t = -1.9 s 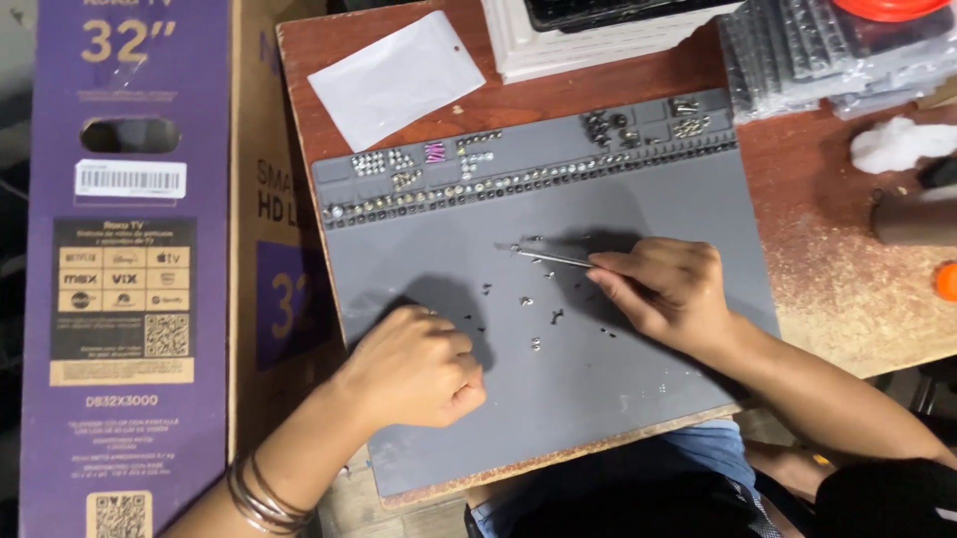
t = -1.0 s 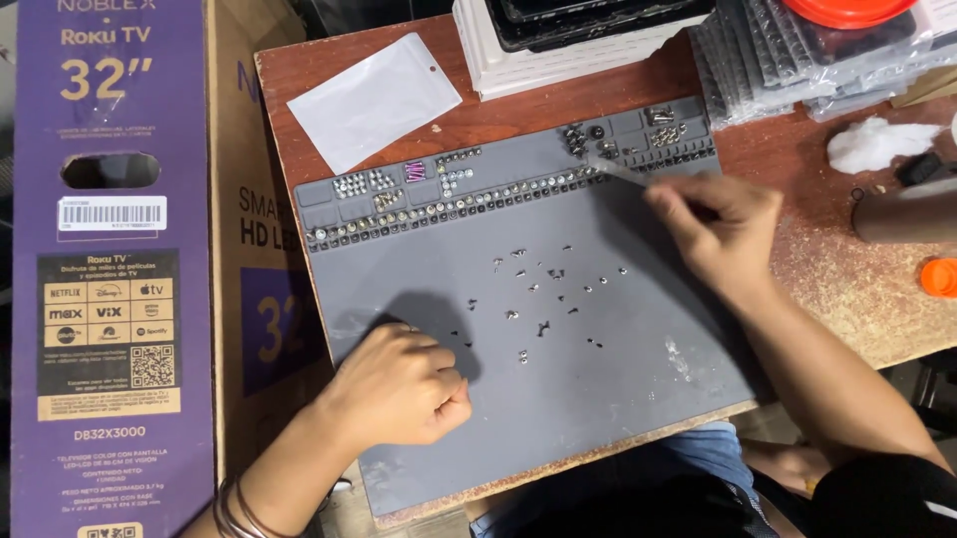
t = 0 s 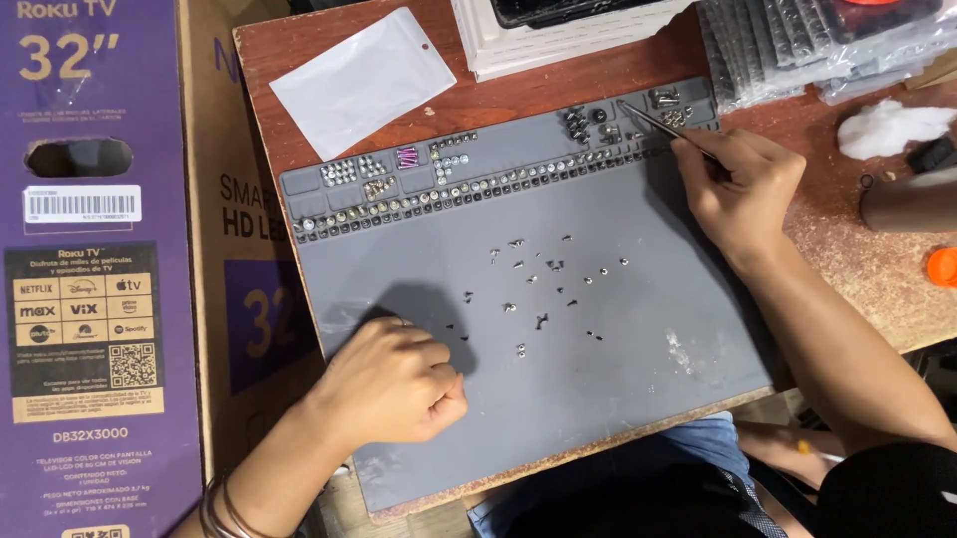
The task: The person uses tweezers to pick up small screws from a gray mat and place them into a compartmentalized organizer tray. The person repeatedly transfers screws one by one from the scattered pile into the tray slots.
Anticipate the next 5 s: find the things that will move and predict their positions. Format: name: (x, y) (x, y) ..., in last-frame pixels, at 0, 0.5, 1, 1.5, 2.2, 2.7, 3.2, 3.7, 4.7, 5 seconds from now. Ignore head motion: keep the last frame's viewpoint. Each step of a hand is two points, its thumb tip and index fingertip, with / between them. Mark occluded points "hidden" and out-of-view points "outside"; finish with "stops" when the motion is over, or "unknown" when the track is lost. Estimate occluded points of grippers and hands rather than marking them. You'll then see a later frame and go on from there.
metal tweezers: (656, 123) (661, 129) (533, 306) (591, 308) (588, 314) (592, 304) (586, 306) (588, 306) (591, 313) (593, 314)
left hand: (440, 373)/(407, 399) (438, 374)/(409, 398) (442, 379)/(411, 398) (443, 292)/(436, 244) stops
right hand: (684, 137)/(683, 133) (686, 146)/(686, 141) (566, 305)/(558, 297) (633, 309)/(633, 299) (623, 316)/(620, 302) (634, 308)/(631, 297) (626, 309)/(621, 297) (626, 309)/(621, 298) (627, 320)/(628, 309) (632, 322)/(634, 312)

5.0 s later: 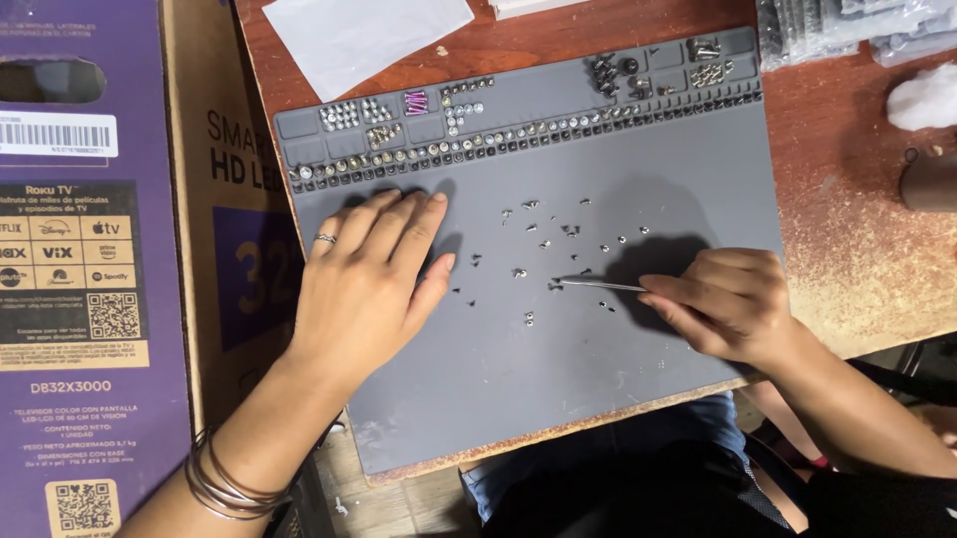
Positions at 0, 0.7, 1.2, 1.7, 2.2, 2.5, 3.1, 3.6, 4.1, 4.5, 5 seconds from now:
metal tweezers: (604, 284) (605, 289) (602, 296) (608, 300) (613, 293) (654, 309) (658, 312) (655, 296) (709, 78) (696, 74) (687, 247)
small dark screw: (610, 309) (610, 309) (610, 309) (610, 309) (610, 309) (610, 309) (612, 307) (605, 288) (673, 53) (662, 51) (663, 47)
right hand: (645, 294)/(648, 283) (643, 299)/(647, 286) (641, 304)/(644, 293) (649, 308)/(648, 297) (652, 300)/(656, 292) (693, 316)/(693, 308) (697, 324)/(700, 314) (702, 310)/(701, 302) (737, 99)/(733, 96) (729, 94)/(727, 90) (684, 251)/(722, 262)

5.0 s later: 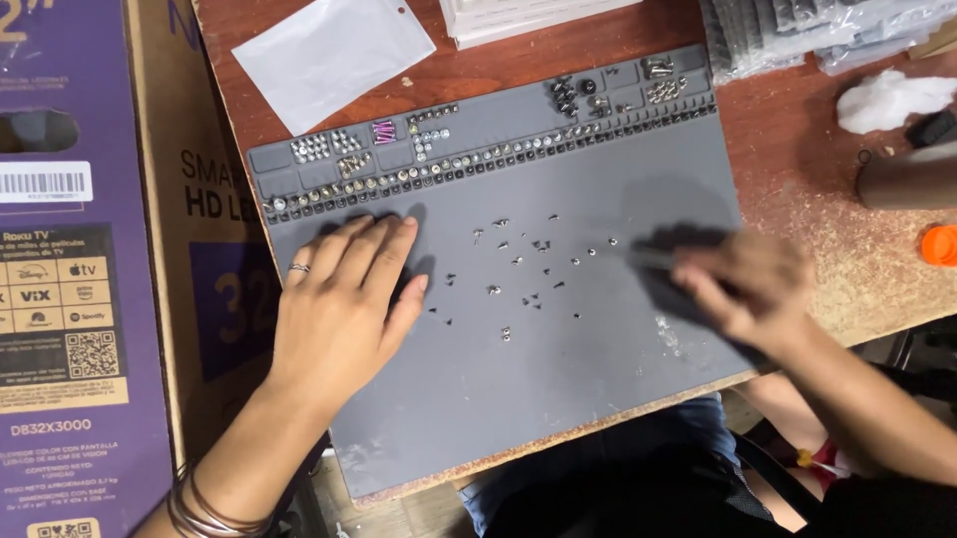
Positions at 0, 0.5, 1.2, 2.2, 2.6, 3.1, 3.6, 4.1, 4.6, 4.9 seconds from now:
metal tweezers: (652, 257) (623, 318) (669, 93) (606, 298) (582, 309) (670, 126) (662, 90) (678, 134) (602, 286) (608, 282)
small dark screw: (577, 315) (578, 315) (633, 71) (618, 67) stops
small dark screw: (537, 306) (537, 306) (537, 306) (537, 306) (537, 307) (634, 108) (625, 66) stops
right hand: (652, 260)/(682, 271) (657, 329)/(660, 316) (701, 118)/(698, 113) (647, 311)/(649, 298) (618, 320)/(621, 306) (702, 145)/(695, 145) (692, 110)/(690, 107) (701, 147)/(694, 148) (639, 299)/(640, 283) (649, 297)/(648, 284)

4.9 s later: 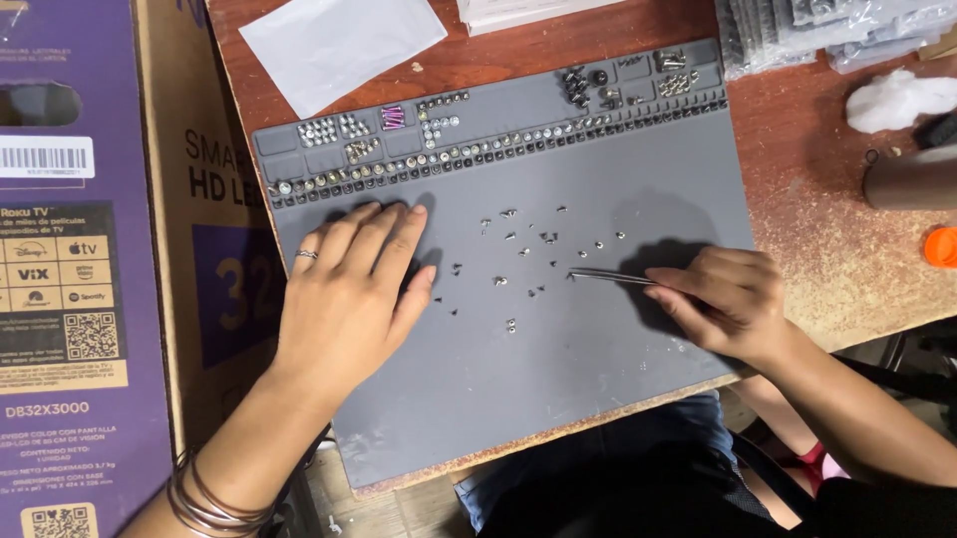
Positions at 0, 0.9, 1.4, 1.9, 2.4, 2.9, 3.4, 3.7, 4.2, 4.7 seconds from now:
metal tweezers: (615, 276) (640, 245) (686, 78) (684, 81) (615, 219) (599, 230) (594, 235) (618, 203) (667, 91) (661, 90)
small dark screw: (571, 272) (602, 234) (652, 52) (648, 56) stops
small dark screw: (555, 235) (555, 235) (555, 235) (555, 235) (555, 235) (555, 229) (550, 231) (563, 191) (631, 72) (626, 72)
right hand: (655, 292)/(655, 279) (680, 256)/(678, 261) (712, 98)/(710, 97) (710, 101)/(708, 96) (651, 229)/(653, 223) (637, 244)/(639, 232) (634, 247)/(636, 238) (663, 216)/(661, 212) (699, 110)/(697, 105) (691, 109)/(693, 102)

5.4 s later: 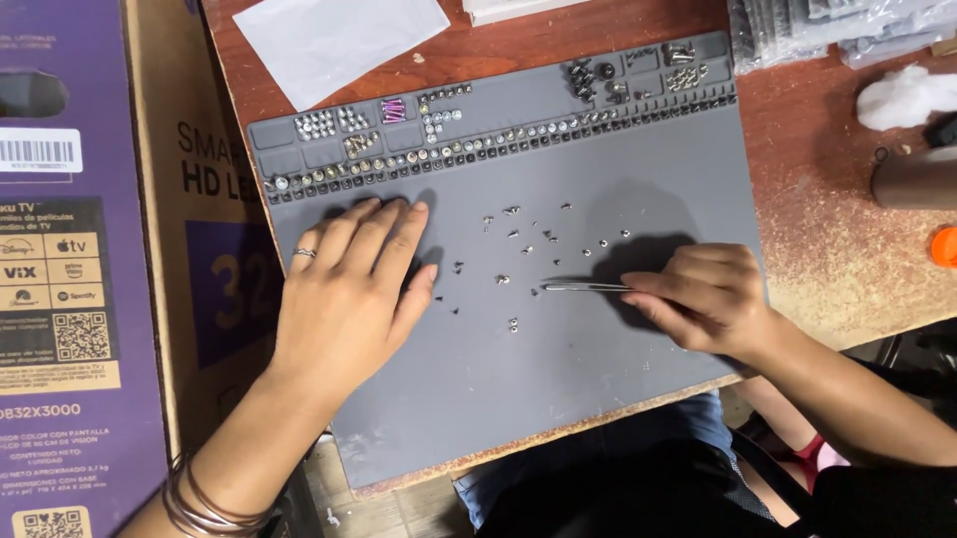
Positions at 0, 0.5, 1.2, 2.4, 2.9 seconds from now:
metal tweezers: (589, 285) (588, 289) (588, 284) (592, 268) (596, 265)
small dark screw: (544, 285) (544, 285) (544, 284) (553, 263) (556, 259)
right hand: (626, 296)/(630, 280) (626, 296)/(629, 280) (626, 293)/(628, 280) (628, 284)/(631, 268) (634, 279)/(639, 266)

